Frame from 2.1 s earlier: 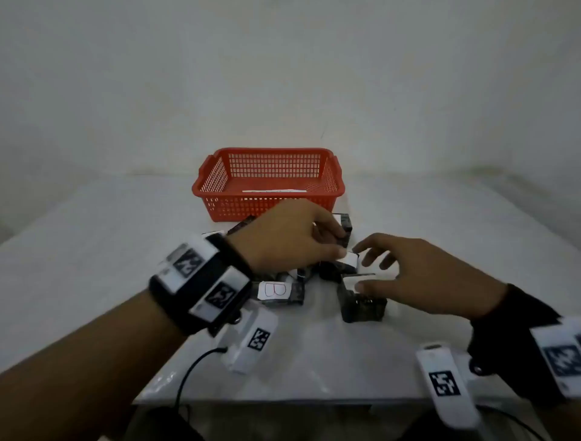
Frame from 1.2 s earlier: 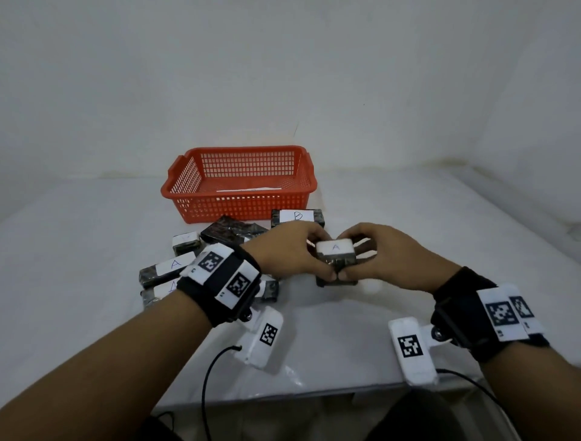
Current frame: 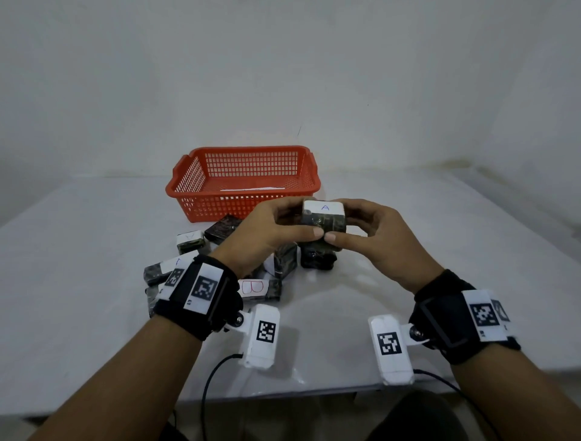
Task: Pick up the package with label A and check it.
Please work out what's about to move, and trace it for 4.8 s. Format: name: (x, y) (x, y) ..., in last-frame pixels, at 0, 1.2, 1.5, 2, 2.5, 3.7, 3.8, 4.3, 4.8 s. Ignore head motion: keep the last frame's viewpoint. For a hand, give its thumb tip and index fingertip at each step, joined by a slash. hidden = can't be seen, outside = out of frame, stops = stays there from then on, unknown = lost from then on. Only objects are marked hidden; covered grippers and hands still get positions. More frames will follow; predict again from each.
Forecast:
left hand: (317, 234)/(320, 205) (312, 238)/(311, 197) (321, 240)/(317, 196) (310, 217)/(314, 204) (312, 219)/(318, 202) (312, 225)/(310, 205) (313, 227)/(313, 209) (310, 232)/(312, 207) (313, 244)/(311, 202)
right hand: (329, 236)/(331, 205) (325, 230)/(325, 196) (327, 220)/(326, 204) (324, 216)/(321, 206) (328, 217)/(327, 202) (330, 219)/(321, 210) (331, 219)/(324, 210) (327, 227)/(329, 205) (328, 224)/(324, 211)

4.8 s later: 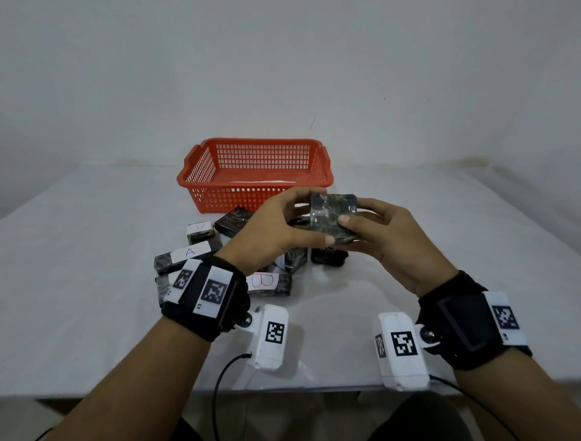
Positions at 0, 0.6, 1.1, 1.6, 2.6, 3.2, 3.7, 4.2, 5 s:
left hand: (328, 239)/(326, 196) (318, 210)/(323, 200) (322, 222)/(327, 203) (319, 239)/(322, 202) (319, 223)/(322, 194) (321, 226)/(321, 195) (319, 239)/(319, 200) (325, 238)/(321, 200) (321, 206)/(327, 202)
right hand: (343, 219)/(339, 205) (338, 224)/(333, 210) (344, 212)/(336, 207) (334, 221)/(335, 204) (339, 224)/(341, 197) (334, 233)/(337, 196) (341, 217)/(334, 206) (345, 211)/(336, 211) (340, 216)/(337, 199)

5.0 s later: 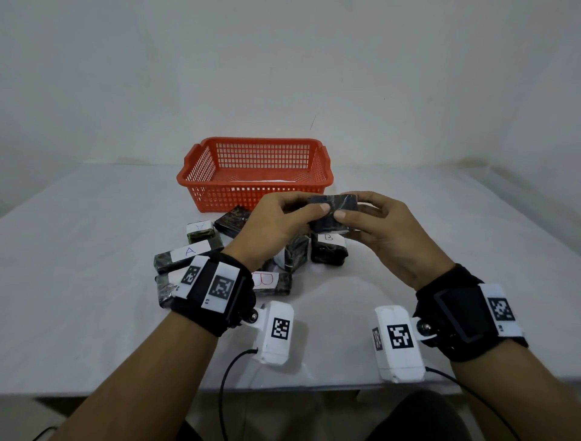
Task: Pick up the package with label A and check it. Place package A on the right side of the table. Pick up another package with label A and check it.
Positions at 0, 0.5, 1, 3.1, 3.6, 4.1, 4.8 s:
small dark wrapped package with blue A label: (332, 214) (333, 219) (331, 220) (461, 212) (454, 209) stops
left hand: (321, 205)/(327, 201) (321, 214)/(323, 197) (322, 219)/(320, 200) unknown
right hand: (340, 214)/(337, 198) (342, 212)/(335, 205) (342, 218)/(333, 204) (467, 202)/(472, 210) (463, 199)/(468, 208) (464, 188)/(466, 189) (312, 228)/(316, 206)

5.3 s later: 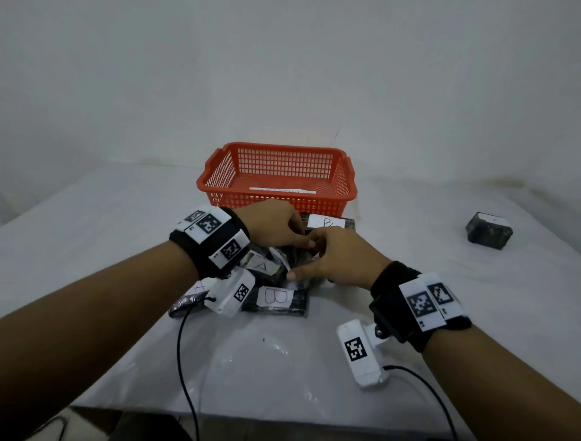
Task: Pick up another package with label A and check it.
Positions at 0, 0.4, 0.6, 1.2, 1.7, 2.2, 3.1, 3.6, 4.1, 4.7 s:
larger dark wrapped package with bold A label: (300, 260) (309, 247) (311, 228) (321, 216) (324, 218) (325, 220) (329, 218) (324, 221) (324, 222) (326, 217)
left hand: (315, 240)/(303, 238) (303, 244)/(303, 223) (303, 225)/(301, 211) (306, 231)/(308, 214) (313, 227)/(314, 217) (313, 230)/(314, 217) (318, 220)/(316, 206) (313, 219)/(313, 208) (314, 216)/(313, 207) (317, 211)/(316, 204)
right hand: (288, 273)/(304, 254) (320, 233)/(323, 222) (315, 236)/(323, 205) (323, 227)/(337, 200) (320, 226)/(336, 210) (330, 229)/(339, 209) (331, 222)/(334, 211) (329, 230)/(330, 215) (328, 223)/(332, 207) (335, 212)/(335, 205)

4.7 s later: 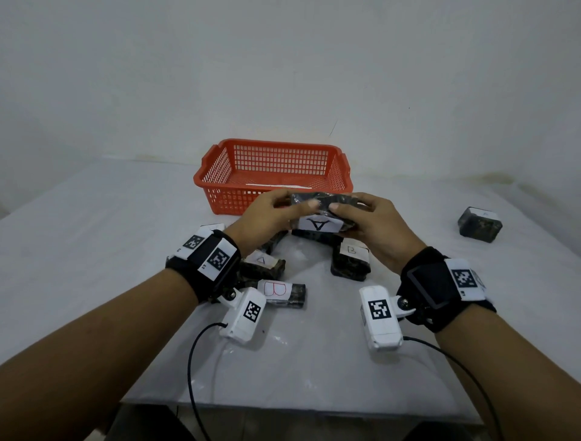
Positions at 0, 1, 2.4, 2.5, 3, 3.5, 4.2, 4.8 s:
left hand: (315, 206)/(313, 199) (314, 217)/(313, 203) (308, 204)/(310, 197) (310, 211)/(312, 200) (306, 227)/(308, 208) (306, 229)/(310, 198) (312, 224)/(311, 188) (315, 230)/(310, 196)
right hand: (332, 206)/(332, 200) (329, 209)/(334, 198) (324, 216)/(327, 209) (325, 218)/(328, 208) (329, 218)/(328, 202) (328, 207)/(316, 207) (324, 234)/(332, 196) (326, 231)/(329, 199)

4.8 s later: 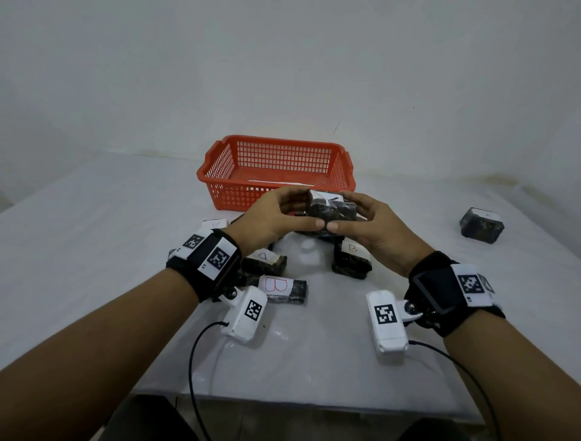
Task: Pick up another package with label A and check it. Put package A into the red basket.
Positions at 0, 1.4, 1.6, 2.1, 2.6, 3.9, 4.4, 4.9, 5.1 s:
larger dark wrapped package with bold A label: (330, 210) (330, 213) (330, 209) (329, 214) (326, 208) (263, 145) (260, 159) (260, 165) (260, 165)
left hand: (317, 226)/(314, 193) (321, 226)/(322, 191) (324, 203)/(327, 196) (321, 201)/(325, 202) (328, 185)/(314, 191) (260, 136)/(251, 146) unknown
right hand: (328, 227)/(332, 196) (341, 200)/(328, 208) (343, 203)/(332, 204) (333, 202)/(331, 203) (320, 213)/(327, 185) (274, 137)/(278, 144) (272, 154)/(274, 157) (265, 158)/(271, 162) (265, 160)/(271, 162)

